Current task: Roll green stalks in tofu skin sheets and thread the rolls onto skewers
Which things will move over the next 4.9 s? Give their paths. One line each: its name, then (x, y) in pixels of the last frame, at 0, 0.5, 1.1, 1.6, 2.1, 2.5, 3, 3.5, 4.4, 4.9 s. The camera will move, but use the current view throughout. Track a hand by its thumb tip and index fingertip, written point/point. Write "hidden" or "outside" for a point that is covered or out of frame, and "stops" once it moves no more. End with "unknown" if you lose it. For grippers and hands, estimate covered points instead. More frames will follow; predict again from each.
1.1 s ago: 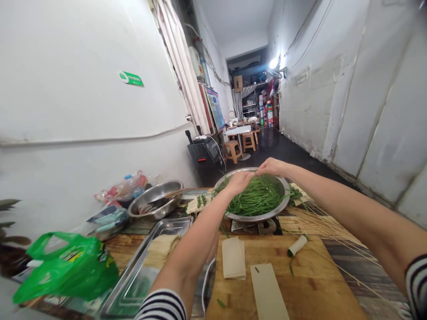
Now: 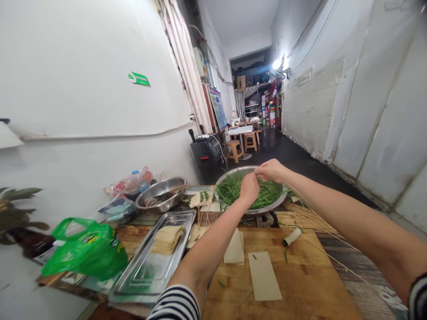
small bunch of green stalks: (258, 180) (254, 191) (241, 207) (239, 209) (249, 207) (252, 203) (260, 218) (258, 267) (267, 278) (268, 284)
left hand: (256, 177)/(262, 177) (263, 174)/(265, 179) (265, 194)/(259, 199) (258, 194)/(256, 200) (252, 194)/(252, 205) (250, 184)/(256, 191) (261, 213)/(266, 218) (271, 256)/(278, 256) (265, 279)/(273, 283) (269, 309)/(272, 289)
right hand: (252, 172)/(258, 173) (255, 172)/(258, 173) (259, 197)/(252, 192) (256, 194)/(255, 191) (260, 187)/(259, 187) (255, 201)/(253, 204) (261, 225)/(255, 210) (262, 260)/(260, 262) (272, 277)/(268, 280) (272, 295)/(275, 300)

